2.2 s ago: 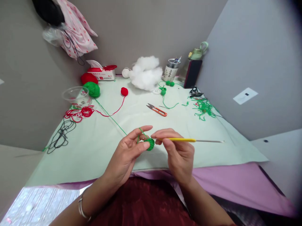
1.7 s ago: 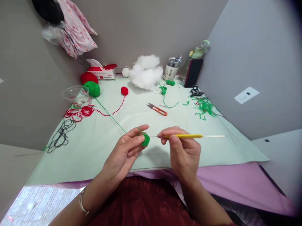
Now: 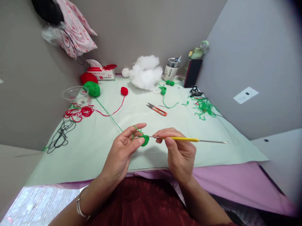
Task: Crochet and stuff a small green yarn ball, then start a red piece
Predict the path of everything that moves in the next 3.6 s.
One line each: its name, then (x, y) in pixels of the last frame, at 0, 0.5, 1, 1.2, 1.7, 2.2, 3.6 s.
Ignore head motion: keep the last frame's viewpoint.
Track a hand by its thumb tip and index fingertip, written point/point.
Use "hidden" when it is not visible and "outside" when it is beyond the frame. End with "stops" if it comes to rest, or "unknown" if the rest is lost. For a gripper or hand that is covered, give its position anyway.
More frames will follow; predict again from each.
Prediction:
yellow-handled crochet hook: (184, 139) (180, 138) (173, 139) (177, 132) (176, 162) (178, 140) (98, 131)
small green crochet piece: (145, 140) (148, 142) (148, 142) (148, 142) (143, 142) (147, 144) (76, 146)
left hand: (147, 137)/(146, 124) (151, 140)/(150, 126) (151, 139)/(150, 128) (149, 139)/(150, 129) (147, 141)/(143, 124) (151, 140)/(150, 125) (67, 135)/(83, 138)
right hand: (166, 136)/(157, 136) (158, 138)/(151, 137) (159, 136)/(152, 137) (165, 132)/(157, 133) (155, 149)/(146, 145) (160, 137)/(152, 137) (130, 119)/(131, 121)

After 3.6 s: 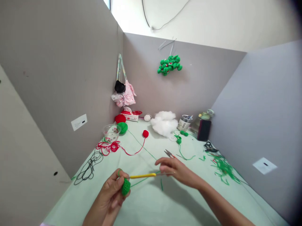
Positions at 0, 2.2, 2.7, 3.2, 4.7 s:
yellow-handled crochet hook: (143, 176) hidden hidden hidden (191, 200)
small green crochet piece: (126, 186) hidden hidden hidden (163, 186)
green yarn ball: (122, 128) (132, 130) (138, 128) (134, 124) (134, 124)
loose coil of green yarn: hidden hidden hidden (147, 122) (157, 136)
right hand: (159, 167)/(156, 169) (135, 131)/(136, 130) (143, 124)/(141, 123) (150, 119)/(149, 117) (169, 188)/(166, 182)

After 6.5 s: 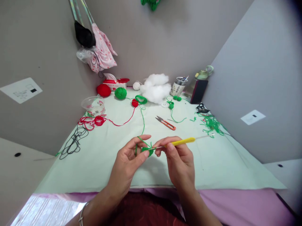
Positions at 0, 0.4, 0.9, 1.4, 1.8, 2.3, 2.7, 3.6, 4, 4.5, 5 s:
yellow-handled crochet hook: (181, 142) (186, 151) (188, 161) (162, 186) (181, 151) (178, 148) (188, 153) (186, 148) (191, 155) (188, 156) (182, 159)
small green crochet piece: (148, 151) (146, 151) (147, 151) (152, 154) (151, 153) (149, 154) (148, 153) (148, 153) (147, 153) (148, 154) (151, 157)
left hand: (150, 149)/(149, 137) (149, 150)/(148, 138) (150, 151)/(149, 138) (154, 149)/(151, 136) (153, 151)/(152, 139) (153, 151)/(151, 137) (150, 149)/(148, 139) (152, 149)/(145, 129) (151, 148)/(147, 132) (152, 151)/(144, 130) (155, 152)/(143, 127)
right hand: (168, 143)/(160, 145) (166, 149)/(158, 150) (162, 154)/(156, 153) (154, 159)/(147, 155) (161, 147)/(155, 149) (160, 147)/(155, 149) (169, 148)/(161, 149) (169, 147)/(161, 147) (171, 151)/(163, 151) (168, 153)/(159, 153) (161, 153)/(154, 153)

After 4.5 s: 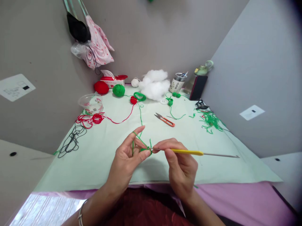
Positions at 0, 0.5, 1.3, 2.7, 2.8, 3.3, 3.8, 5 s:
yellow-handled crochet hook: (187, 152) (181, 155) (184, 148) (174, 184) (191, 157) (173, 174) (184, 142) (186, 157)
small green crochet piece: (147, 151) (150, 153) (148, 150) (151, 159) (149, 152) (151, 158) (153, 152) (151, 151)
left hand: (151, 148)/(143, 127) (154, 149)/(142, 124) (148, 146)/(145, 130) (153, 149)/(150, 132) (151, 147)/(151, 133) (154, 148)/(153, 134) (151, 147)/(152, 137) (154, 149)/(152, 133)
right hand: (167, 149)/(158, 150) (160, 149)/(153, 150) (165, 146)/(158, 148) (157, 157)/(150, 154) (165, 152)/(158, 151) (157, 154)/(151, 150) (168, 142)/(162, 144) (163, 150)/(156, 149)

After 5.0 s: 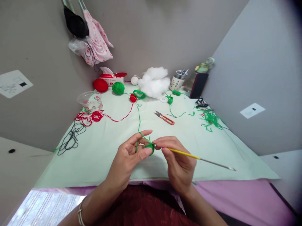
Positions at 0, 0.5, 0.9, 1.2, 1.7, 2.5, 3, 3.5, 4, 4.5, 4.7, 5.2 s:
yellow-handled crochet hook: (184, 154) (183, 146) (178, 136) (184, 145) (182, 138) (187, 144) (184, 139) (162, 177) (182, 154) (179, 144) (181, 138) (187, 149)
left hand: (152, 146)/(151, 131) (153, 146)/(150, 128) (153, 150)/(156, 134) (155, 148)/(156, 135) (152, 149)/(152, 135) (150, 145)/(150, 130) (150, 145)/(151, 131) (152, 146)/(149, 129) (153, 146)/(150, 130) (155, 148)/(155, 134) (153, 150)/(154, 135) (151, 149)/(151, 135)
right hand: (162, 147)/(154, 147) (164, 144)/(156, 146) (169, 137)/(163, 143) (164, 143)/(157, 144) (170, 138)/(162, 142) (169, 142)/(162, 143) (170, 139)/(161, 142) (154, 154)/(147, 150) (158, 147)/(152, 145) (163, 142)/(156, 144) (167, 140)/(161, 141) (166, 147)/(158, 147)

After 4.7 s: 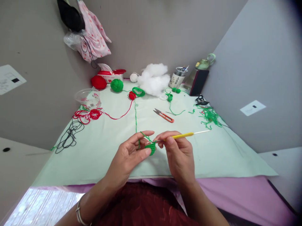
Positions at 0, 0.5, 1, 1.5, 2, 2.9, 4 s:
yellow-handled crochet hook: (181, 136) (188, 147) (193, 144) (184, 136) (185, 139) (187, 145) (186, 139)
right hand: (167, 137)/(160, 139) (166, 145)/(157, 145) (172, 142)/(163, 143) (172, 137)/(165, 142) (169, 140)/(162, 141) (170, 142)/(162, 144) (169, 140)/(161, 142)

